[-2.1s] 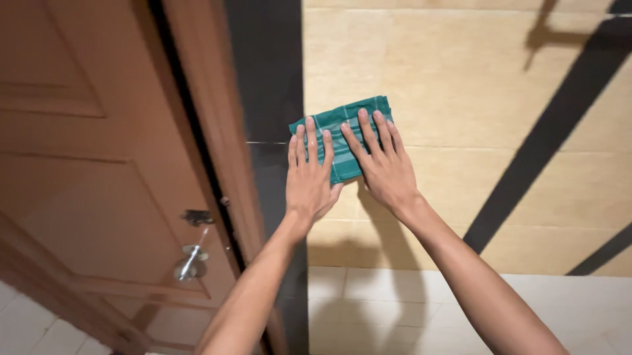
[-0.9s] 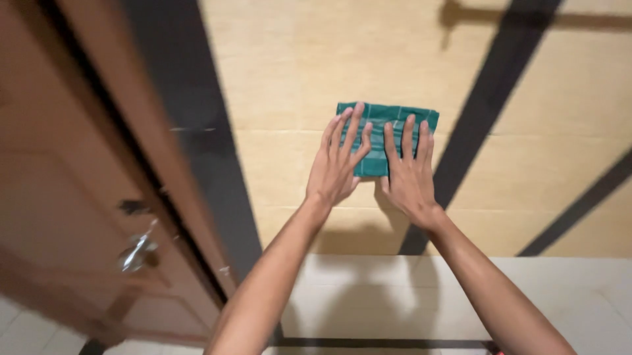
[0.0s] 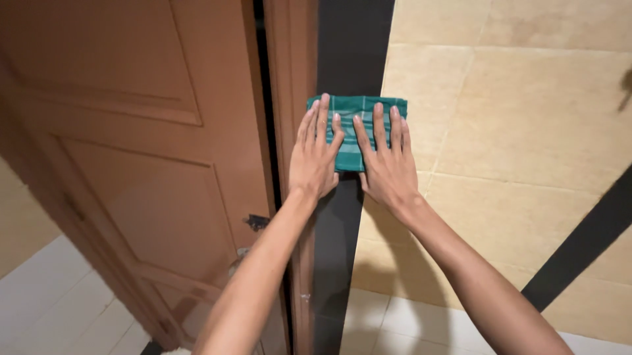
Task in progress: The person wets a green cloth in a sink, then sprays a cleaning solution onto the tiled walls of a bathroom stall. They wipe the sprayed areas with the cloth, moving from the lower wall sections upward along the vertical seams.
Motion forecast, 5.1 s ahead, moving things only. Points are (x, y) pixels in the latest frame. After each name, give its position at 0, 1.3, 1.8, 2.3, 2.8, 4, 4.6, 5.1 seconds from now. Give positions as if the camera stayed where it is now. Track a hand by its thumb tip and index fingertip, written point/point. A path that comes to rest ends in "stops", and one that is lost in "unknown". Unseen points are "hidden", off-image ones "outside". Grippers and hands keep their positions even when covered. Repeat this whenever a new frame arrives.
folded green checked cloth: (355, 133) (591, 112) outside (537, 174) (424, 103) (387, 148) (575, 108) outside
left hand: (330, 163)/(334, 115) (560, 162)/(578, 88) (616, 175)/outside (498, 192)/(526, 154) (391, 126)/(407, 80) (384, 188)/(368, 139) (548, 159)/(560, 86) outside
right hand: (363, 170)/(358, 118) (604, 153)/outside outside (519, 213)/(566, 164) (413, 153)/(447, 85) (409, 174)/(397, 126) (585, 142)/(616, 74) outside

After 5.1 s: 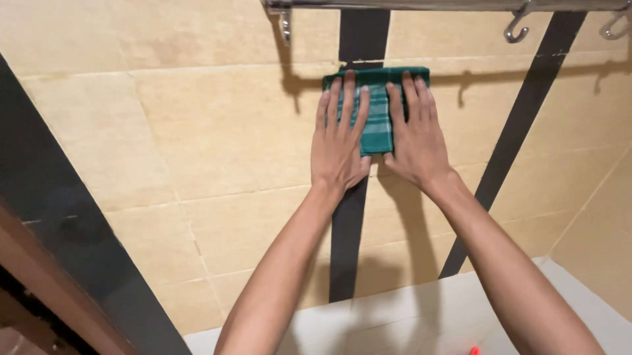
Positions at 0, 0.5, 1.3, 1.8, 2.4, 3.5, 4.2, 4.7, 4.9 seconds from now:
folded green checked cloth: (376, 110) (352, 172) (358, 117) (478, 91) (519, 126) (354, 144) (437, 103) (503, 107) (504, 121)
left hand: (369, 154)/(362, 86) (339, 208)/(340, 151) (346, 154)/(346, 93) (463, 133)/(474, 67) (499, 150)/(522, 104) (340, 176)/(343, 122) (428, 141)/(430, 80) (496, 139)/(507, 81) (492, 145)/(511, 96)
right hand: (385, 147)/(393, 84) (358, 204)/(365, 153) (385, 144)/(373, 89) (502, 117)/(503, 63) (514, 158)/(536, 108) (357, 179)/(354, 122) (434, 143)/(440, 81) (492, 141)/(510, 85) (487, 156)/(510, 102)

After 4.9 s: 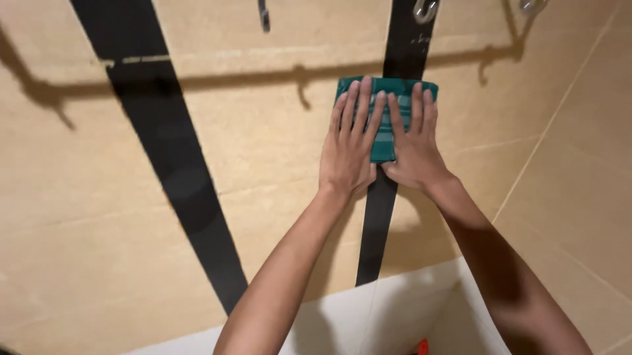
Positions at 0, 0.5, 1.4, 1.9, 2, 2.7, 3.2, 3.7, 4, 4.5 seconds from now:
folded green checked cloth: (385, 118) (318, 172) (262, 136) (377, 102) (401, 97) (520, 79) (532, 92) (468, 106) (407, 117) (326, 149)
left hand: (372, 147)/(378, 90) (297, 199)/(306, 151) (260, 175)/(240, 115) (366, 140)/(367, 75) (394, 135)/(394, 70) (504, 118)/(522, 53) (513, 111)/(545, 63) (443, 123)/(475, 80) (389, 150)/(402, 91) (321, 188)/(308, 137)
right hand: (381, 158)/(392, 95) (307, 211)/(324, 155) (292, 161)/(254, 114) (398, 134)/(381, 77) (416, 129)/(405, 70) (532, 109)/(533, 52) (518, 133)/(545, 74) (457, 146)/(477, 88) (405, 155)/(412, 95) (356, 164)/(320, 132)

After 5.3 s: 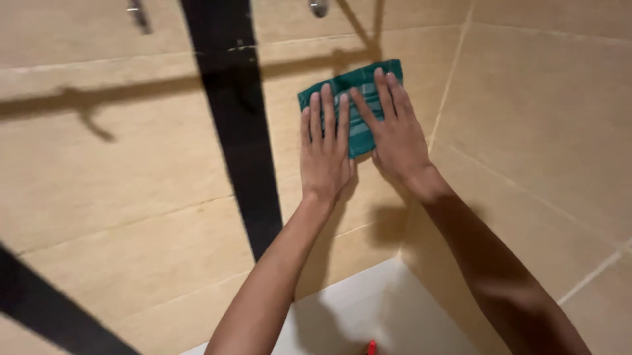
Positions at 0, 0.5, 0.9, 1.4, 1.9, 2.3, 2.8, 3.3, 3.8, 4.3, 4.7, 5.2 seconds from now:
folded green checked cloth: (354, 110) (408, 131) (369, 159) (256, 191) (324, 164) (394, 141) (401, 152) (317, 174) (178, 202) (2, 251) outside outside
left hand: (350, 148)/(342, 96) (388, 152)/(406, 109) (347, 178)/(366, 140) (234, 217)/(237, 179) (318, 198)/(310, 160) (381, 171)/(387, 129) (377, 174)/(397, 134) (285, 197)/(302, 159) (138, 240)/(142, 192) outside outside outside
right hand: (373, 135)/(355, 90) (408, 159)/(417, 113) (363, 193)/(377, 146) (286, 204)/(253, 170) (348, 173)/(318, 149) (408, 158)/(396, 121) (400, 179)/(409, 137) (322, 210)/(322, 157) (204, 240)/(173, 185) (52, 285)/outside (10, 303)/outside outside

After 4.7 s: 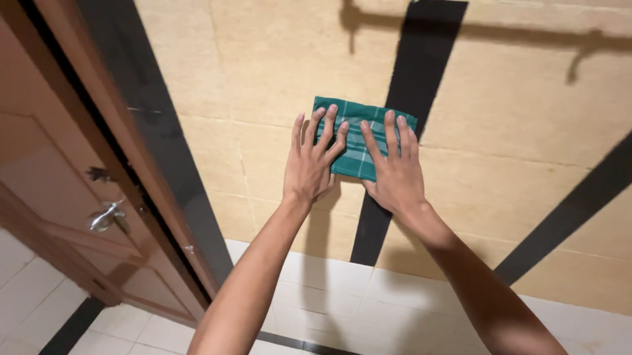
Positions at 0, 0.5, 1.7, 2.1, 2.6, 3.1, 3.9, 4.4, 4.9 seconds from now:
folded green checked cloth: (361, 139) (309, 133) (196, 146) (214, 153) (297, 151) (370, 173) (203, 138) (199, 176) (221, 182)
left hand: (334, 167)/(345, 122) (287, 164)/(289, 119) (190, 175)/(179, 135) (210, 185)/(199, 145) (275, 177)/(280, 138) (345, 183)/(367, 155) (187, 162)/(190, 126) (197, 202)/(191, 168) (222, 212)/(208, 177)
right hand: (364, 175)/(364, 124) (317, 170)/(306, 122) (207, 173)/(185, 132) (233, 168)/(206, 137) (316, 168)/(301, 135) (374, 202)/(389, 164) (221, 168)/(197, 124) (214, 186)/(189, 163) (243, 191)/(217, 169)

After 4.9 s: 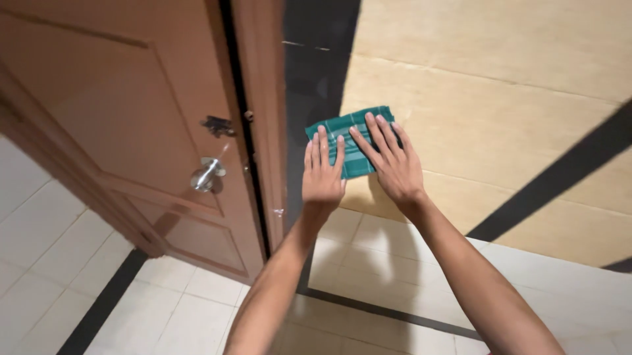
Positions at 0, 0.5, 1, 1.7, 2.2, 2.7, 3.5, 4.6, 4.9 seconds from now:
folded green checked cloth: (353, 143) (491, 117) (544, 176) (382, 141) (324, 138) (373, 139) (590, 167) (513, 148) (622, 137)
left hand: (346, 177)/(339, 136) (449, 155)/(480, 101) (501, 182)/(540, 162) (345, 151)/(365, 130) (300, 152)/(309, 132) (353, 166)/(359, 133) (541, 186)/(604, 142) (470, 174)/(516, 127) (562, 171)/outside
right hand: (378, 155)/(355, 127) (514, 138)/(505, 97) (524, 199)/(563, 170) (393, 158)/(391, 130) (339, 149)/(327, 124) (400, 154)/(380, 124) (588, 193)/(613, 153) (530, 169)/(532, 129) outside

